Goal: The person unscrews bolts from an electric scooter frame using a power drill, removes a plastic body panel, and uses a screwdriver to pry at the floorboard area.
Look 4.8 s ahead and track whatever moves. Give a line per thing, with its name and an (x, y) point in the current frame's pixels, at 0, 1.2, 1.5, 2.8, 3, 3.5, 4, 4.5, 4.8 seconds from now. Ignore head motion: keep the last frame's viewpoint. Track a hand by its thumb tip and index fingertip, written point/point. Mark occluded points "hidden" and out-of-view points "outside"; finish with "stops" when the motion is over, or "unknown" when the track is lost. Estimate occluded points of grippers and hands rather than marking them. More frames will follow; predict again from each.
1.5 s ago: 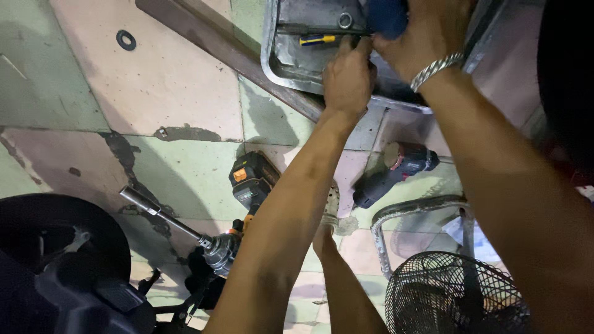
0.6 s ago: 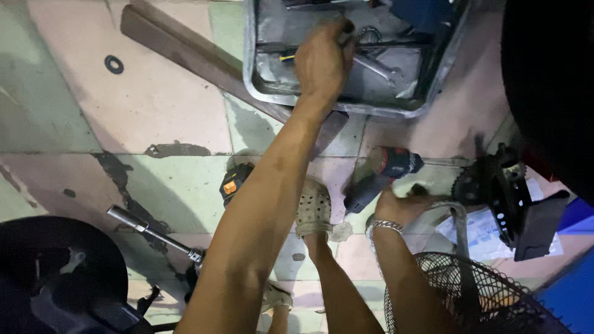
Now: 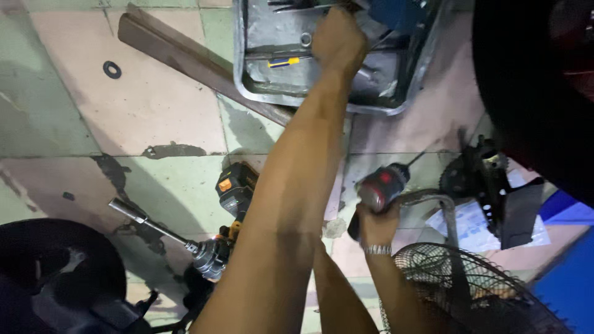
red and black cordless drill: (381, 190) hidden hidden outside outside outside outside outside outside
right hand: (359, 206)/(382, 195) outside unknown

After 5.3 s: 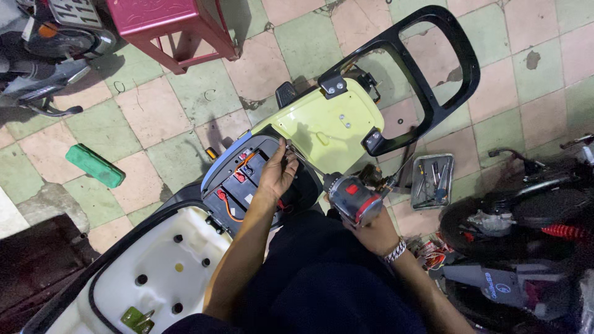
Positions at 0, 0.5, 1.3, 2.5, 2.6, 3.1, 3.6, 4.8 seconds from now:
red and black cordless drill: (355, 199) (287, 174) (268, 149) (265, 147) (295, 161) (397, 216) (408, 207) (389, 192)
left hand: (281, 142)/(289, 144) (277, 122)/(270, 127) (273, 132)/(276, 125) (277, 130)/(275, 127) (281, 134)/(280, 132) (341, 141)/(342, 141) (360, 130)/(358, 134) (357, 125)/(359, 134)
right hand: (345, 222)/(343, 204) (299, 197)/(312, 175) (286, 173)/(293, 167) (296, 172)/(298, 168) (317, 191)/(324, 186) (398, 240)/(400, 225) (415, 228)/(418, 199) (401, 208)/(407, 189)

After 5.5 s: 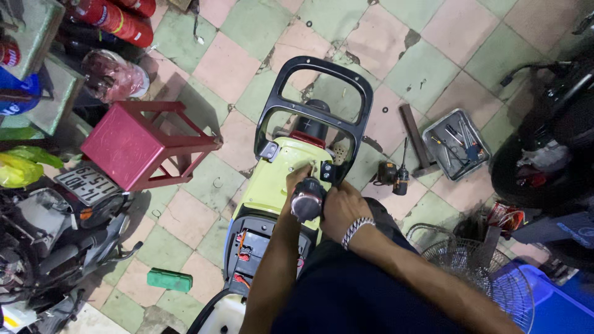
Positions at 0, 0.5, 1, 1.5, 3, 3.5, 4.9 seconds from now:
red and black cordless drill: (307, 199) (307, 199) (322, 217) (324, 217) (271, 185) (302, 221) (429, 296)
black scooter seat with white underside: (221, 317) (221, 317) (221, 317) (221, 317) (221, 317) (221, 317) (279, 223)
left hand: (309, 167)/(311, 167) (297, 186)/(300, 181) (276, 172)/(281, 172) (277, 167)/(282, 170) (278, 185)/(284, 182) (297, 233)/(303, 233) (317, 258)/(301, 249)
right hand: (325, 219)/(335, 199) (330, 213)/(336, 195) (336, 234)/(330, 200) (337, 237)/(333, 199) (289, 198)/(298, 184) (317, 247)/(327, 229) (457, 314)/(456, 300)

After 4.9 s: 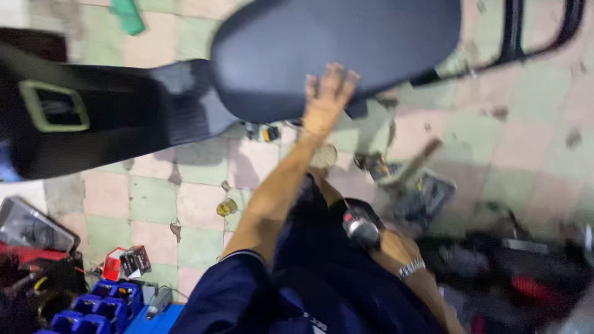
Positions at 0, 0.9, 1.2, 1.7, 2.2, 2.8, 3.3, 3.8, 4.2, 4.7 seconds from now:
red and black cordless drill: (360, 225) (358, 180) (384, 159) (368, 145) (366, 153) (366, 153) (366, 153) (366, 153) hidden hidden
yellow and blue screwdriver: (421, 186) (421, 186) (421, 186) (430, 187) (446, 189) (253, 177) (222, 140) (224, 158) (213, 132) (236, 156)
black scooter seat with white underside: (336, 51) (281, 58) stops
left hand: (338, 104)/(353, 74) (373, 196)/(366, 173) (393, 170)/(392, 149) (376, 153)/(378, 137) (364, 164)/(363, 147) (232, 153)/(237, 155) (223, 137)/(224, 135) (228, 133)/(227, 133) (224, 122)/(222, 124) (229, 129)/(223, 129)
right hand: (373, 250)/(380, 243) (373, 220)/(388, 212) (403, 207)/(404, 209) (410, 190)/(419, 185) (443, 191)/(445, 193) (258, 184)/(261, 182) (236, 156)/(235, 153) (223, 155)/(221, 162) (214, 138)/(207, 149) (237, 154)/(236, 158)

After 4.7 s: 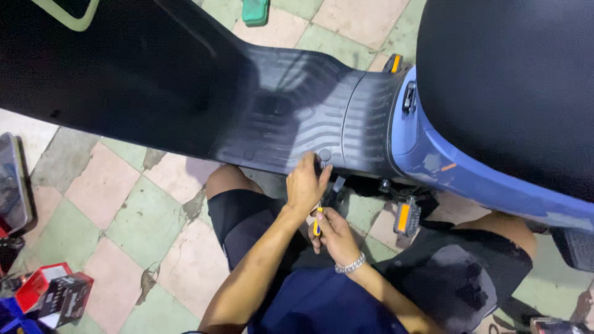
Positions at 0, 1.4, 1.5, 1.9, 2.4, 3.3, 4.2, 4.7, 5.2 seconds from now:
yellow and blue screwdriver: (318, 219) (318, 217) (299, 211) (259, 195) (260, 193) (263, 190) hidden hidden (302, 192)
left hand: (329, 167)/(317, 162) (238, 154)/(246, 149) (221, 158)/(229, 159) (252, 170)/(258, 177) (235, 169)/(241, 166) (204, 165)/(205, 172) (244, 186)/(244, 188) (250, 141)/(245, 137) (183, 206)/(189, 209)
right hand: (319, 216)/(312, 222) (313, 217)/(314, 208) (294, 209)/(295, 199) (259, 202)/(260, 188) (221, 180)/(221, 176) (260, 206)/(261, 199) (284, 216)/(276, 205) (278, 199)/(277, 194) (291, 202)/(296, 176)

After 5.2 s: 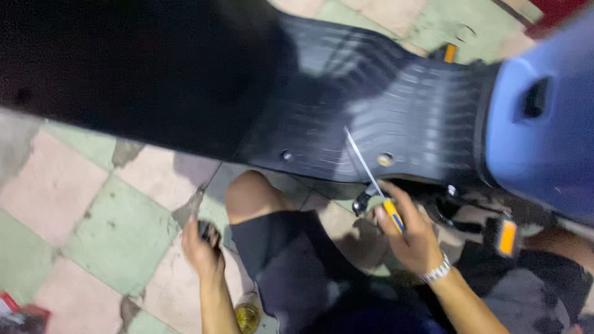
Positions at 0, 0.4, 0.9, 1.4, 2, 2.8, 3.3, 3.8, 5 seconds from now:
yellow and blue screwdriver: (388, 206) (447, 158) (466, 59) hidden hidden (427, 25) (438, 11) outside hidden
round black bolt cap: hidden hidden hidden hidden (407, 59) (407, 59) (368, 60) hidden hidden
left hand: (193, 220)/(201, 224) (312, 138)/(315, 147) (406, 58)/(413, 54) (403, 57)/(409, 53) (401, 55)/(409, 52) (417, 66)/(411, 44) (379, 65)/(369, 63) (311, 66)/(318, 65) (312, 71)/(321, 69)
right hand: (373, 219)/(377, 186) (444, 149)/(452, 142) (458, 59)/(471, 55) (454, 16)/(459, 9) outside (428, 13)/(438, 13) (434, 1)/(448, 3) outside outside

